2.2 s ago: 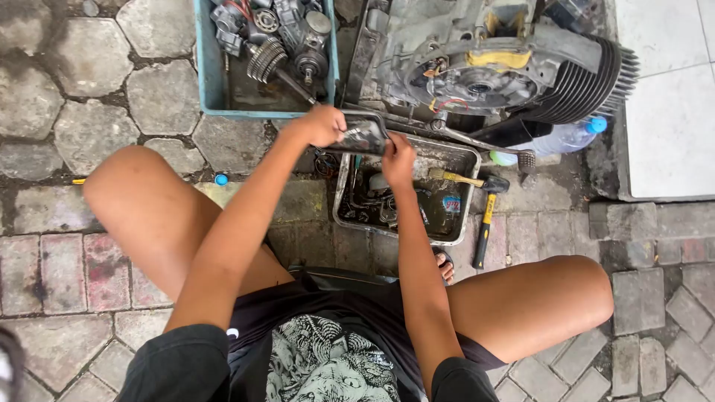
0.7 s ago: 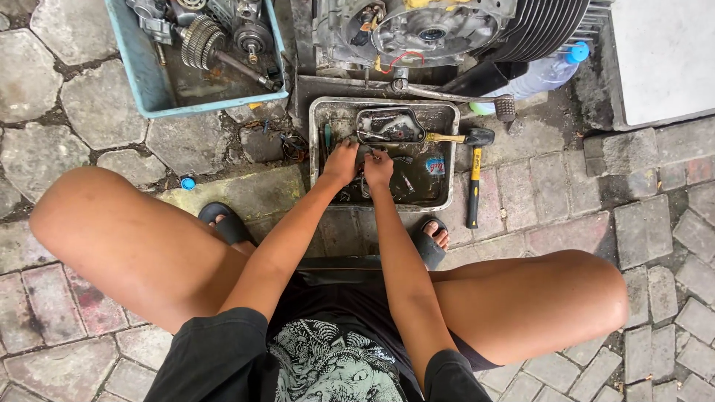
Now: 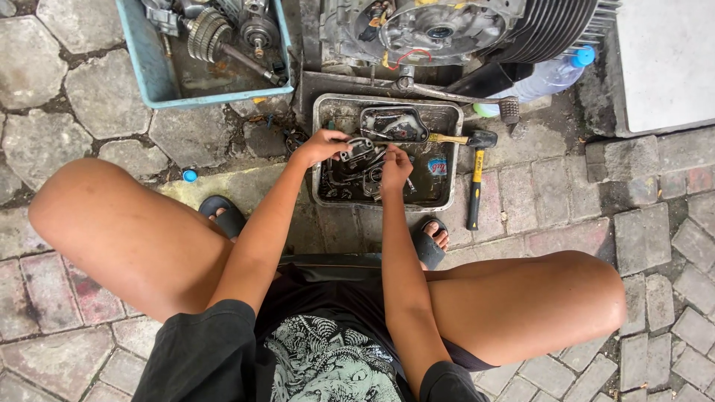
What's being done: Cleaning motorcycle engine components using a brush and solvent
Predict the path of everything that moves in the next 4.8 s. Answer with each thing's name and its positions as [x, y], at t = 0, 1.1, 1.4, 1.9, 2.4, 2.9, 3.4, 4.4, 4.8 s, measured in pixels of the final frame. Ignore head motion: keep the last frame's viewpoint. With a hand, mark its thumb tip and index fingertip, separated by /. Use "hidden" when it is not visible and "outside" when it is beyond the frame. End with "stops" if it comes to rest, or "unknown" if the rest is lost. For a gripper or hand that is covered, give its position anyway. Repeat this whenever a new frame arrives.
small rounded grey metal part: [357, 150] [365, 144] [366, 154] [368, 131] [352, 143] [346, 135] [334, 115] [337, 122] [337, 122]
gear cluster on shaft: [210, 37] [210, 37] [210, 37] [210, 37] [210, 37] [210, 37] [210, 37] [213, 47] [192, 40]
left hand: [350, 147]/[348, 140] [367, 151]/[361, 134] [370, 146]/[367, 139] [358, 121]/[356, 107] [343, 127]/[343, 123] [340, 122]/[337, 114] [334, 120]/[325, 107] [182, 37]/[188, 55] [140, 49]/[176, 58]
right hand: [391, 153]/[389, 145] [392, 132]/[371, 139] [379, 128]/[366, 144] [356, 138]/[377, 119] [349, 143]/[361, 139] [347, 134]/[348, 140] [343, 123]/[349, 114] [234, 69]/[246, 65] [219, 64]/[230, 71]

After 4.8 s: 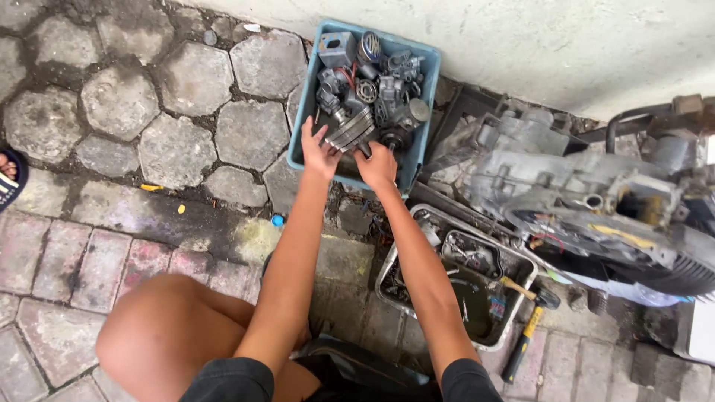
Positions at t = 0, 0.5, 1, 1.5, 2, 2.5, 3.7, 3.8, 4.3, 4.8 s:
gear cluster on shaft: [352, 130] [436, 248] [417, 262] [416, 262] [416, 273] [418, 280] stops
crankshaft with piston: [403, 126] [403, 126] [403, 126] [403, 126] [403, 126] [404, 132] [399, 162] [407, 176] [471, 279] [502, 318]
left hand: [309, 121]/[323, 129] [455, 227]/[444, 222] [415, 252]/[410, 252] [410, 251]/[403, 250] [413, 250]/[403, 249] [386, 202]/[396, 202] [376, 136]/[388, 149] [383, 145]/[399, 161] [471, 251]/[462, 265] [494, 296]/[489, 300]
right hand: [358, 151]/[363, 158] [440, 266]/[441, 277] [420, 274]/[424, 269] [423, 278]/[423, 268] [437, 258]/[436, 246] [403, 121]/[432, 98] [403, 164]/[424, 152] [415, 181]/[436, 169] [495, 292]/[514, 290] [524, 318]/[541, 326]

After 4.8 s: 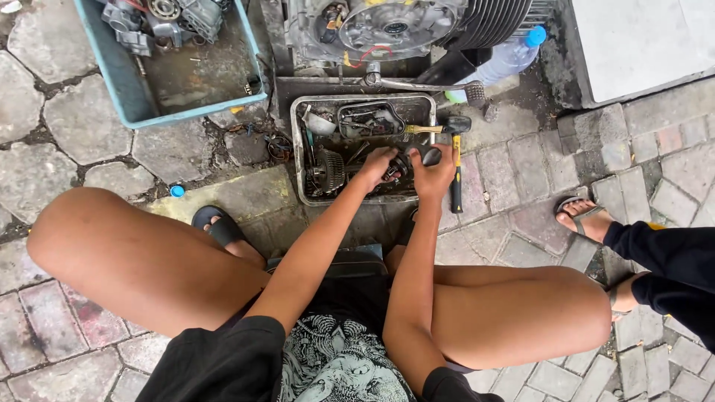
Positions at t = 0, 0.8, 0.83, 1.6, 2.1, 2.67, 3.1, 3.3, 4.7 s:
crankshaft with piston: [411, 163] [407, 161] [407, 161] [407, 166] [407, 167] [401, 176] stops
left hand: [398, 148]/[399, 155] [387, 154]/[373, 153] [387, 155]/[373, 153] [397, 180]/[390, 168] [397, 182]/[391, 172] [333, 128]/[332, 124] [290, 91]/[281, 64] [304, 126]/[298, 90] [91, 34]/[84, 39]
right hand: [416, 149]/[433, 147] [421, 160]/[429, 157] [420, 161]/[429, 158] [423, 180]/[430, 173] [423, 182]/[433, 175] [378, 140]/[371, 157] [374, 134]/[371, 133] [372, 130]/[367, 149] [245, 90]/[247, 95]

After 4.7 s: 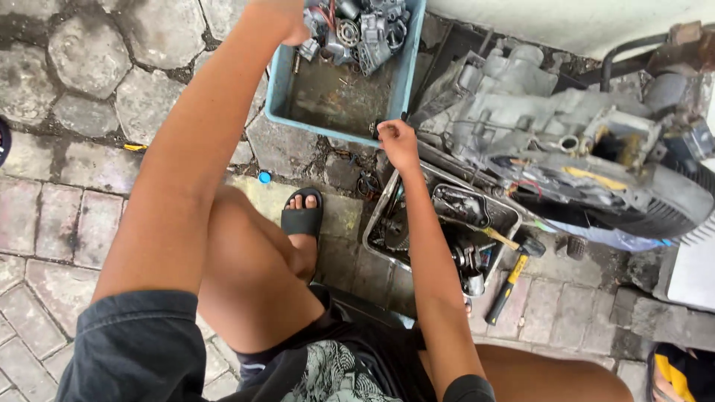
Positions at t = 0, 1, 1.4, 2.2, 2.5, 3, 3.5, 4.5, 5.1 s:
square hollow metal housing: hidden outside outside outside [503, 140] [476, 224] [479, 262] [522, 258] [531, 261]
left hand: [294, 27]/[287, 28] [304, 19]/outside [300, 11]/outside outside [494, 90]/[529, 66] [458, 173]/[512, 186] [498, 219]/[517, 261] [505, 258]/[498, 254] [498, 251]/[500, 255]
right hand: [379, 125]/[377, 128] outside outside [411, 16]/outside [490, 177]/[481, 172] [482, 279]/[537, 268] [458, 294]/[527, 247] [579, 251]/[513, 225] [582, 249]/[512, 229]

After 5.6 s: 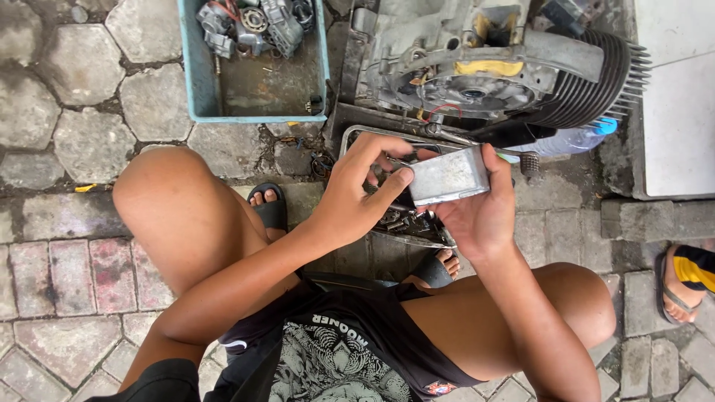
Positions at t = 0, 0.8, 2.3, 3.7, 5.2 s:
square hollow metal housing: [447, 176] [440, 182] [433, 189] [367, 152] [327, 144]
plastic bottle with blue cap: [564, 141] [564, 141] [564, 141] [570, 135] [446, 243]
left hand: [406, 169]/[408, 150] [396, 168]/[401, 172] [321, 170]/[319, 115] [330, 116]/[379, 108] [293, 113]/[331, 101]
right hand: [493, 146]/[431, 150] [481, 147]/[421, 158] [472, 155]/[417, 155] [526, 131]/[587, 132] [419, 248]/[412, 201]

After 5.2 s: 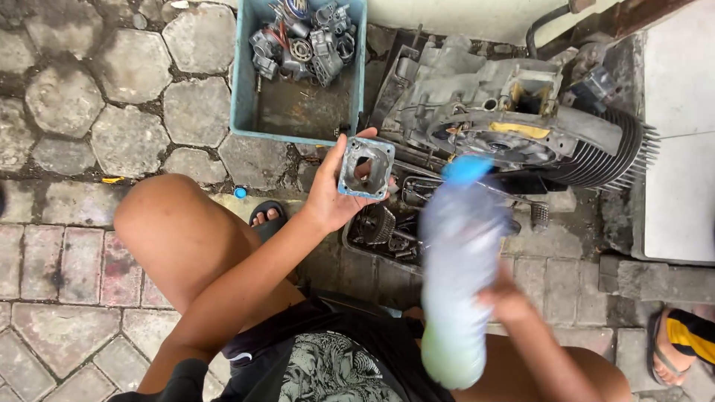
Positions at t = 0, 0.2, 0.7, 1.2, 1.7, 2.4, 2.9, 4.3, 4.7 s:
square hollow metal housing: [366, 168] [365, 166] [367, 159] [372, 167] [374, 172] [380, 183] [384, 191] [387, 181] [384, 184]
plastic bottle with blue cap: [460, 274] [426, 298] [421, 300] [419, 300] [433, 285] [441, 298] [448, 297] [456, 291] [454, 296]
left hand: [342, 136]/[375, 129] [348, 135]/[379, 131] [350, 129]/[376, 127] [353, 133]/[388, 134] [361, 142]/[389, 140] [377, 155]/[402, 161] [383, 165]/[412, 176] [393, 156]/[405, 162] [397, 154]/[395, 173]
right hand: [431, 275]/[426, 229] [450, 320]/[425, 265] [476, 299]/[461, 280] [443, 317]/[416, 275] [449, 293]/[434, 261] [445, 294]/[421, 260] [441, 290]/[426, 263] [448, 292]/[452, 258] [443, 293]/[448, 259]

